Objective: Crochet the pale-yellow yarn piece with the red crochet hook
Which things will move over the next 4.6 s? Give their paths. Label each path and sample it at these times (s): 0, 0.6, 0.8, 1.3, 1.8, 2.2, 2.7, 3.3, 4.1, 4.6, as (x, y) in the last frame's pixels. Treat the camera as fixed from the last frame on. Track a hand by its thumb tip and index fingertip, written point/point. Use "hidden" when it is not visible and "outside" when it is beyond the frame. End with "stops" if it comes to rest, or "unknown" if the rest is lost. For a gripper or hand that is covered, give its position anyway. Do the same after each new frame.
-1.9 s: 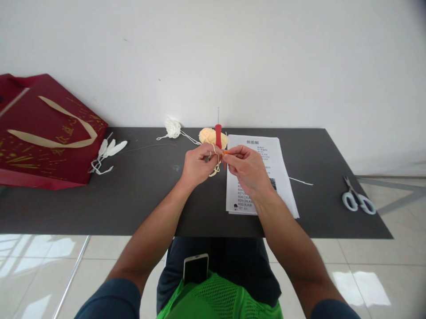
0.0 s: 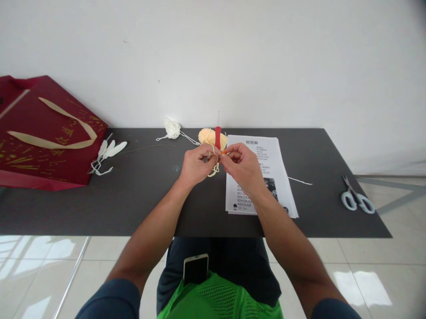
red crochet hook: (218, 137) (215, 136) (214, 137) (219, 139) (221, 141) (221, 140) (229, 143) (239, 149) stops
left hand: (216, 157)/(219, 154) (216, 156)/(220, 152) (217, 156)/(220, 151) (221, 156)/(222, 155) (222, 156)/(223, 158) (222, 155)/(223, 154) (227, 163)/(223, 157) (219, 152)/(214, 142) (224, 154)/(208, 129) (225, 155)/(220, 142)
right hand: (219, 155)/(224, 153) (223, 150)/(228, 154) (223, 151)/(227, 154) (225, 153)/(228, 159) (225, 153)/(228, 158) (226, 151)/(230, 156) (226, 148)/(226, 153) (229, 146)/(229, 147) (225, 148)/(225, 149) (223, 148)/(223, 151)

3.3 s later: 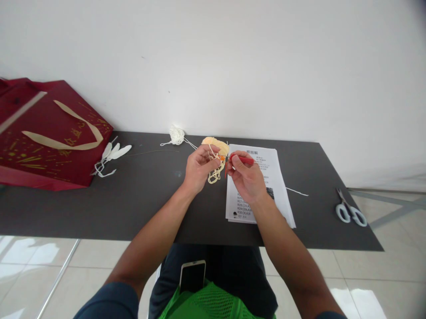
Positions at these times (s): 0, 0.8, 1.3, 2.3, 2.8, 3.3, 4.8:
red crochet hook: (242, 159) (241, 159) (239, 159) (227, 145) (229, 148) (238, 158) (232, 162)
left hand: (222, 161)/(218, 151) (227, 163)/(213, 138) (228, 164)/(223, 151) (217, 153)/(213, 148) (220, 155)/(216, 144) (223, 160)/(221, 148) (223, 160)/(217, 153)
right hand: (232, 156)/(233, 156) (229, 157)/(229, 158) (227, 158)/(226, 159) (208, 172)/(208, 179) (207, 181)/(206, 187) (228, 157)/(223, 157) (238, 181)/(243, 170)

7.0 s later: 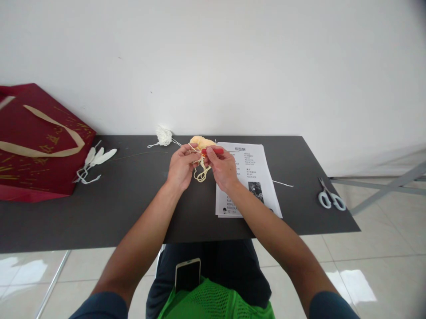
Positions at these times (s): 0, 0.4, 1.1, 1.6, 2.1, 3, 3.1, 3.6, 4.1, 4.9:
red crochet hook: (214, 152) (216, 154) (222, 154) (228, 153) (234, 154) (230, 161) (228, 165) (219, 172) (227, 155) (234, 152)
left hand: (203, 155)/(198, 146) (204, 155)/(196, 140) (206, 156)/(195, 139) (207, 157)/(195, 138) (206, 157)/(196, 139) (204, 157)/(194, 141) (203, 156)/(193, 142) (202, 153)/(191, 141) (205, 154)/(196, 141) (206, 161)/(198, 137)
right hand: (208, 148)/(206, 149) (209, 152)/(208, 151) (214, 153)/(215, 153) (218, 154)/(223, 153) (222, 154)/(228, 153) (217, 160)/(222, 158) (215, 163)/(218, 161) (208, 168)/(205, 163) (216, 155)/(219, 152) (222, 153)/(227, 153)

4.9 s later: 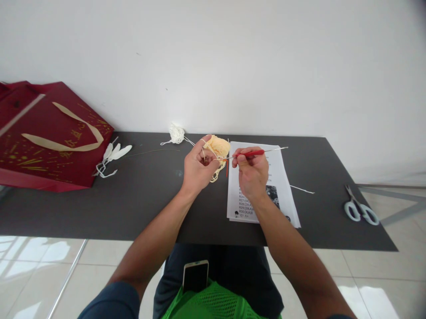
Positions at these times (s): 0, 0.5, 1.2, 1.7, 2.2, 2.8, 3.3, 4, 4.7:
red crochet hook: (252, 153) (249, 153) (244, 154) (242, 163) (240, 159) (243, 154) (248, 153) stops
pale-yellow crochet piece: (220, 161) (219, 162) (220, 159) (219, 156) (220, 156) (221, 158) (219, 160) (217, 164) (214, 169)
small orange stitch marker: hidden hidden (222, 160) (222, 152) (223, 148) (224, 156) (223, 160) (218, 169) (212, 173)
left hand: (221, 162)/(213, 136) (221, 162)/(217, 141) (222, 157)/(209, 133) (219, 152)/(205, 132) (220, 151)/(206, 134) (222, 157)/(209, 135) (219, 158)/(209, 134) (215, 166)/(219, 146) (211, 169)/(220, 157)
right hand: (238, 154)/(243, 154) (238, 153)/(242, 154) (236, 151)/(237, 153) (230, 159)/(229, 155) (230, 157)/(230, 154) (236, 154)/(239, 153) (238, 154)/(242, 153) (240, 153)/(242, 153) (239, 156)/(241, 156)

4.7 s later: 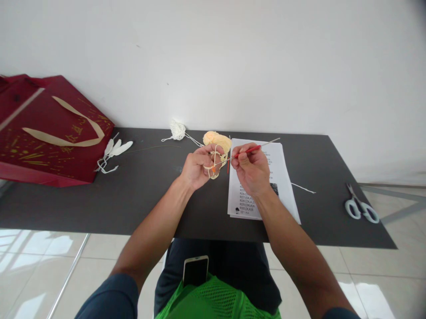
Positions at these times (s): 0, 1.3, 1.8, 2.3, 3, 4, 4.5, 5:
red crochet hook: (249, 151) (239, 153) (241, 153) (250, 152) (251, 156) (237, 177) (236, 171) (249, 155)
pale-yellow crochet piece: (216, 166) (221, 155) (222, 155) (220, 156) (219, 156) (216, 155) (216, 152) (221, 157)
small orange stitch marker: (214, 169) hidden hidden (222, 158) (221, 159) (218, 150) (219, 146) hidden
left hand: (213, 166)/(222, 153) (224, 153)/(215, 134) (224, 154)/(213, 132) (219, 153)/(210, 133) (218, 153)/(209, 133) (214, 150)/(204, 137) (217, 148)/(213, 135) (224, 155)/(216, 138)
right hand: (241, 153)/(243, 152) (235, 149)/(234, 151) (236, 151)/(237, 153) (242, 151)/(245, 152) (240, 154)/(244, 154) (224, 171)/(221, 166) (223, 166)/(222, 162) (237, 154)/(242, 153)

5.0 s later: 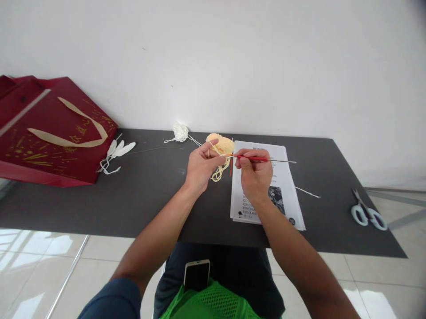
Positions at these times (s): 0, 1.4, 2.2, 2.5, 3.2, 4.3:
red crochet hook: (254, 159) (247, 155) (245, 158) (239, 173) (251, 157) (253, 158)
small orange stitch marker: hidden (227, 160) (228, 156) (223, 151) (227, 159) (217, 170)
left hand: (228, 157)/(219, 140) (226, 157)/(222, 149) (226, 153)/(217, 135) (222, 151)/(215, 136) (224, 157)/(218, 137) (216, 166)/(223, 153)
right hand: (241, 157)/(246, 156) (243, 151)/(242, 152) (236, 157)/(236, 152) (226, 168)/(227, 160) (241, 155)/(244, 154) (244, 158)/(247, 158)

